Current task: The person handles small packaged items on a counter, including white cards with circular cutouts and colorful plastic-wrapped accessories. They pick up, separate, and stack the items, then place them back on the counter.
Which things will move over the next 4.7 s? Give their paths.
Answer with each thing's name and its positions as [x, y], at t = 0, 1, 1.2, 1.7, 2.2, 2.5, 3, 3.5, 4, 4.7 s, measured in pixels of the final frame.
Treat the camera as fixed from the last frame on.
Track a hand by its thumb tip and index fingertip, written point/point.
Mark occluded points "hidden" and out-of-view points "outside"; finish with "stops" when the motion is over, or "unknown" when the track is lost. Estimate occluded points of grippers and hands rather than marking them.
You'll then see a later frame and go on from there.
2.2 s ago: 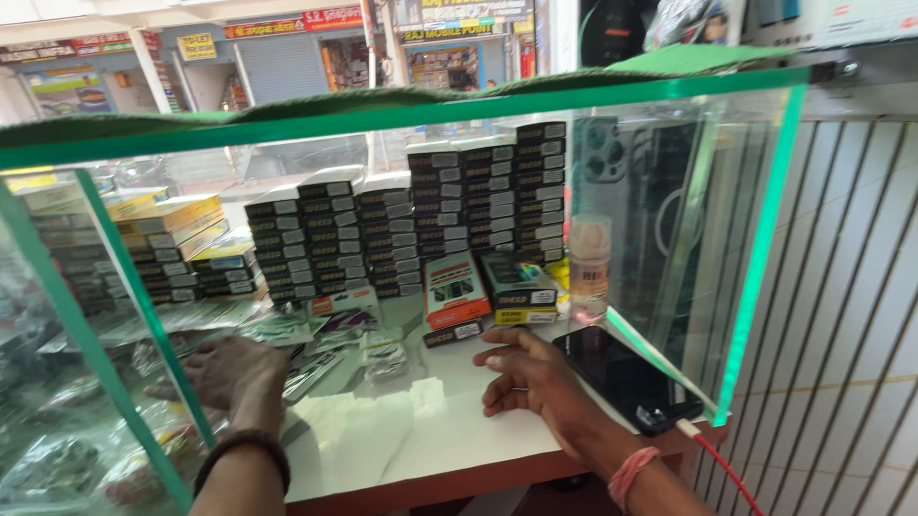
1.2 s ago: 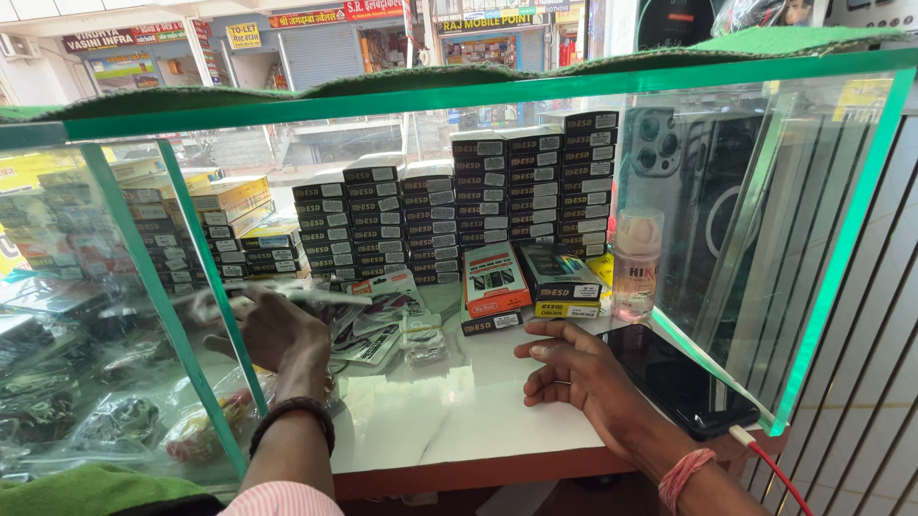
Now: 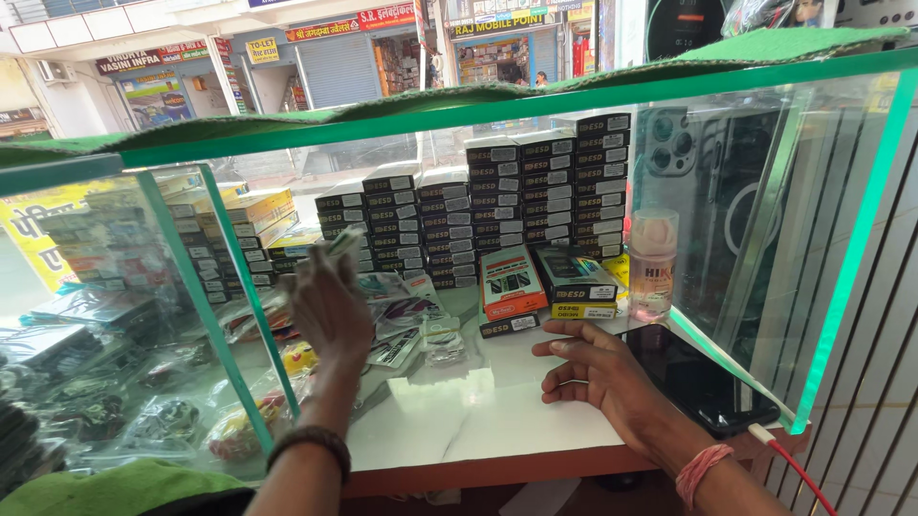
stack of packaged colorful suction pads: [333, 255] [561, 353] [557, 357] [563, 350] [578, 346] [579, 346] [571, 350] [552, 343] [544, 349] [551, 351]
red rubber band: hidden [562, 365] [564, 371] [570, 387] [576, 404] hidden hidden hidden hidden hidden
left hand: [346, 251]/[328, 250] [546, 370]/[542, 351] [545, 373]/[537, 358] [580, 425]/[576, 406] [560, 433]/[561, 424] [528, 424]/[532, 411] [484, 341]/[464, 345] [541, 358]/[528, 360] [519, 350]/[511, 354] [544, 371]/[533, 375]
right hand: [559, 344]/[545, 330] [567, 338]/[544, 333] [557, 347]/[540, 340] [567, 338]/[549, 344] [591, 324]/[569, 332] [585, 327]/[571, 329] [570, 333]/[559, 334] [557, 356]/[551, 332] [565, 365]/[549, 343] [563, 365]/[556, 341]

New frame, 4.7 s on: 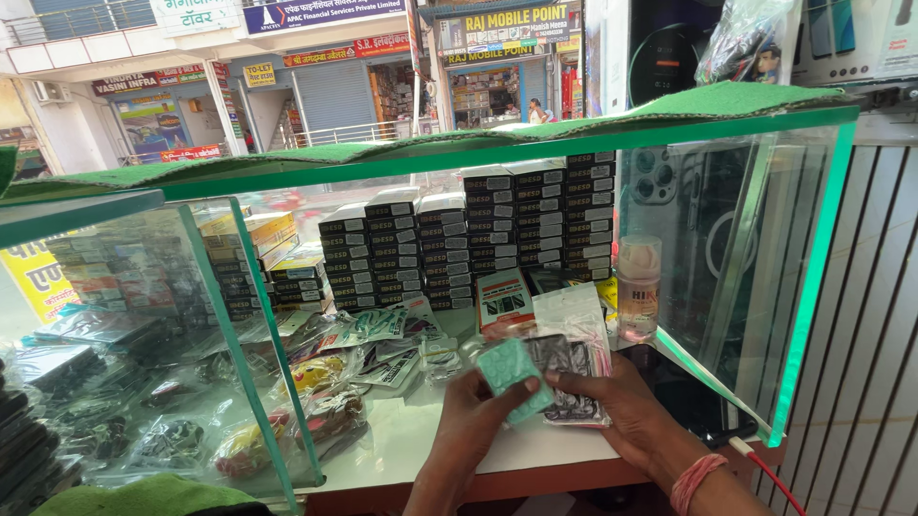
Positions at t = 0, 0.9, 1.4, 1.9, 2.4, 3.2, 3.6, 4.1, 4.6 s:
left hand: [536, 385]/[525, 390] [514, 373]/[513, 373] [525, 384]/[525, 379] [495, 361]/[498, 371] [531, 386]/[532, 378] [510, 372]/[516, 371] [524, 378]/[522, 373] [521, 378]/[517, 372] [506, 373]/[505, 364]
right hand: [553, 380]/[547, 357] [560, 366]/[555, 349] [576, 374]/[559, 357] [558, 368]/[555, 352] [565, 365]/[557, 358] [566, 353]/[551, 348] [559, 353]/[545, 349] [570, 368]/[557, 354] [567, 366]/[548, 355]

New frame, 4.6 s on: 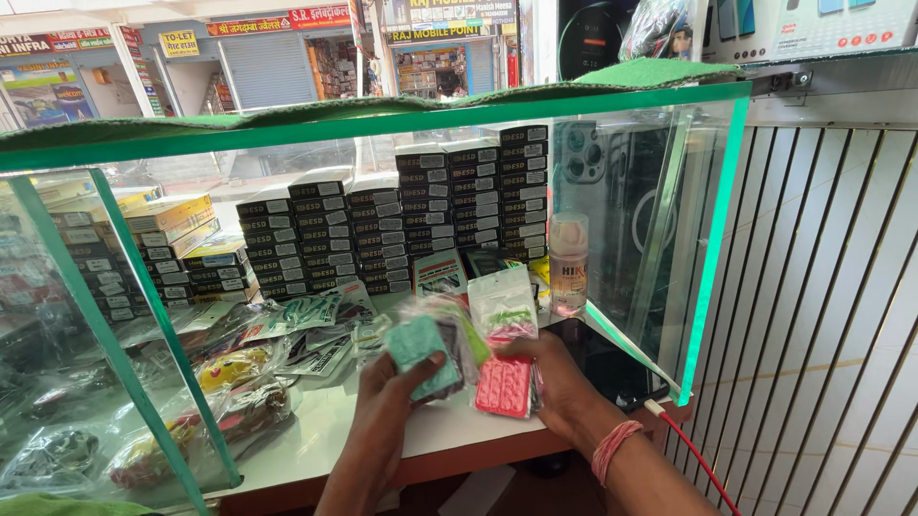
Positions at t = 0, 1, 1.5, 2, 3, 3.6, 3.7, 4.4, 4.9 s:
stack of packaged colorful suction pads: [466, 350] [483, 351] [463, 339] [479, 348] [470, 348] [431, 342] [438, 340] [461, 347] [438, 341]
left hand: [437, 357]/[438, 349] [464, 373]/[465, 362] [428, 348]/[433, 347] [465, 373]/[466, 367] [457, 368]/[465, 363] [407, 343]/[412, 340] [411, 346]/[416, 342] [450, 363]/[459, 356] [413, 347]/[414, 345]
right hand: [499, 347]/[482, 338] [502, 343]/[498, 324] [511, 344]/[508, 326] [499, 349]/[500, 326] [491, 359]/[491, 334] [507, 339]/[499, 331] [502, 340]/[496, 333] [489, 354]/[484, 343] [512, 335]/[494, 331]

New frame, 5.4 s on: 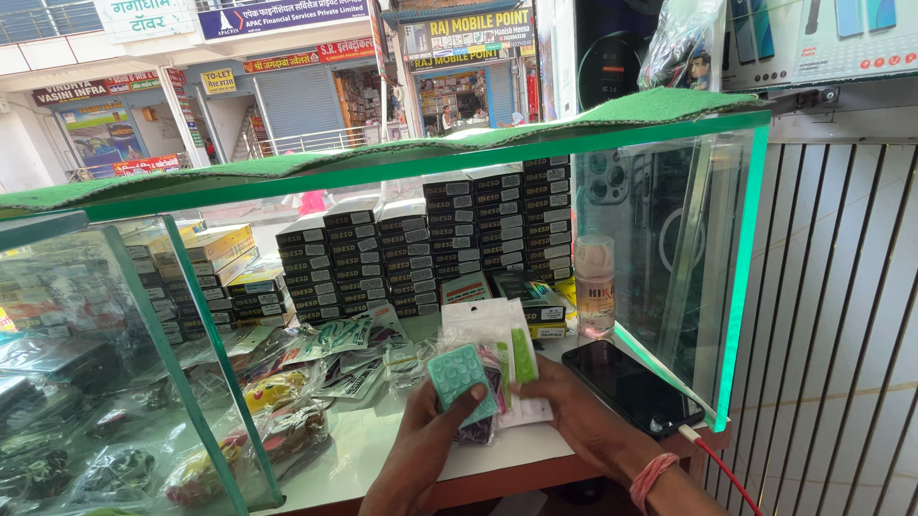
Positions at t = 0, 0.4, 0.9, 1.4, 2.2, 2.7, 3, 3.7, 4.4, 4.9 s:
stack of packaged colorful suction pads: [482, 373] [487, 379] [488, 372] [490, 370] [497, 371] [508, 364] [534, 352] [508, 373] [516, 376] [510, 380]
red rubber band: hidden [417, 409] [417, 409] [417, 409] [417, 409] [417, 409] [417, 409] [438, 397] [459, 385] [475, 393]
left hand: [480, 389]/[483, 376] [478, 393]/[488, 361] [487, 396]/[484, 363] [482, 401]/[473, 368] [493, 391]/[491, 380] [477, 379]/[460, 361] [385, 311]/[386, 302] [475, 388]/[480, 392] [441, 379]/[461, 358] [467, 358]/[467, 348]
right hand: [512, 383]/[495, 365] [497, 411]/[487, 371] [507, 398]/[492, 357] [496, 402]/[491, 362] [500, 386]/[488, 376] [510, 371]/[490, 373] [532, 341]/[519, 351] [517, 374]/[499, 373] [528, 372]/[510, 372] [517, 382]/[501, 383]

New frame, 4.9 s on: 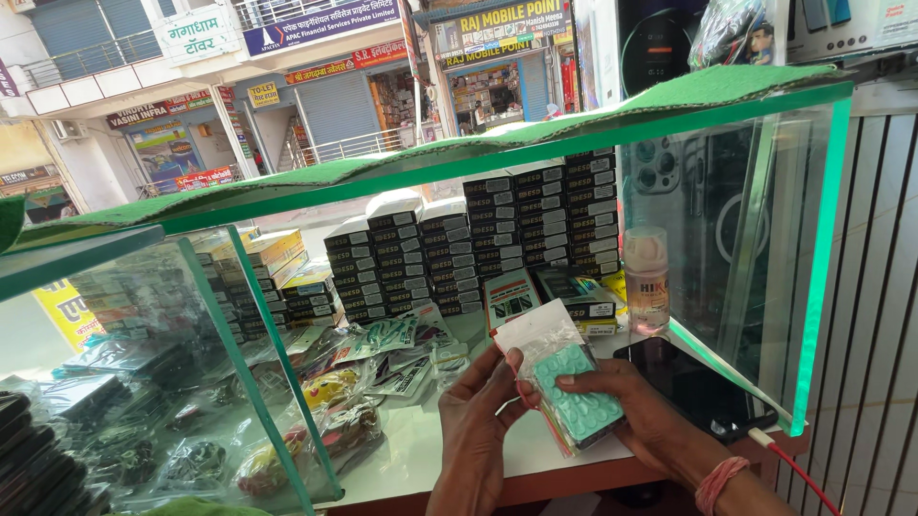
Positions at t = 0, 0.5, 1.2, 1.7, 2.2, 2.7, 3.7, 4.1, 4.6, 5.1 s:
stack of packaged colorful suction pads: [561, 378] [559, 385] [569, 420] [572, 436] [546, 369] [550, 380] [527, 377] [530, 377] [539, 397] [533, 398]
red rubber band: [525, 393] [534, 388] [551, 409] [582, 384] [565, 390] [558, 387] [533, 374] [538, 375] [552, 396] [540, 397]
left hand: [516, 357]/[514, 347] [530, 347]/[518, 334] [572, 375]/[547, 360] [568, 396]/[575, 378] [571, 406]/[566, 395] [539, 374]/[534, 366] [509, 382]/[511, 372] [511, 385]/[511, 371] [526, 394]/[515, 384] [522, 397]/[514, 391]
right hand: [568, 381]/[550, 382] [564, 389]/[551, 393] [559, 417]/[549, 418] [569, 415]/[554, 414] [564, 385]/[543, 393] [559, 382]/[541, 382] [576, 356]/[546, 345] [553, 387]/[545, 351] [576, 386]/[546, 368] [579, 363]/[556, 372]

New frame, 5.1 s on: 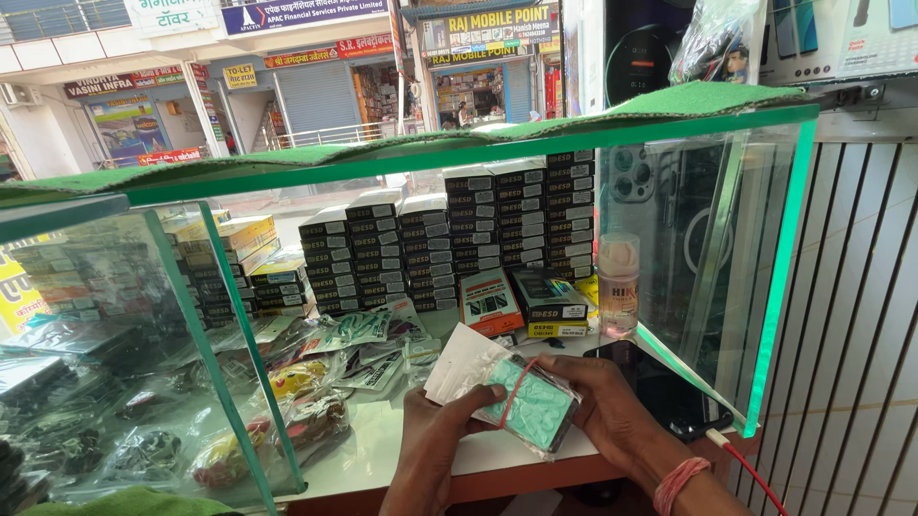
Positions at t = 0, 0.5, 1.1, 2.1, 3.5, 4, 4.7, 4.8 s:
stack of packaged colorful suction pads: [508, 393] [497, 376] [489, 378] [513, 382] [392, 331] stops
red rubber band: [515, 391] [507, 375] [490, 367] [534, 384] [392, 331] stops
clear bag of dark and red accessories: [317, 421] [317, 421] [317, 421] [317, 421] [317, 421] [315, 424] [447, 407] [455, 403]
left hand: [497, 391]/[489, 385] [490, 384]/[427, 348] [493, 384]/[485, 384] [479, 372]/[447, 349] [394, 381]/[351, 343] [376, 423]/[364, 382] [454, 426]/[431, 379] [479, 403]/[437, 368]
right hand: [554, 360]/[530, 369] [530, 388]/[529, 358] [507, 415]/[500, 356] [554, 376]/[549, 357] [544, 368]/[546, 346] [543, 367]/[544, 345] [540, 370]/[531, 354] [538, 373]/[525, 361]

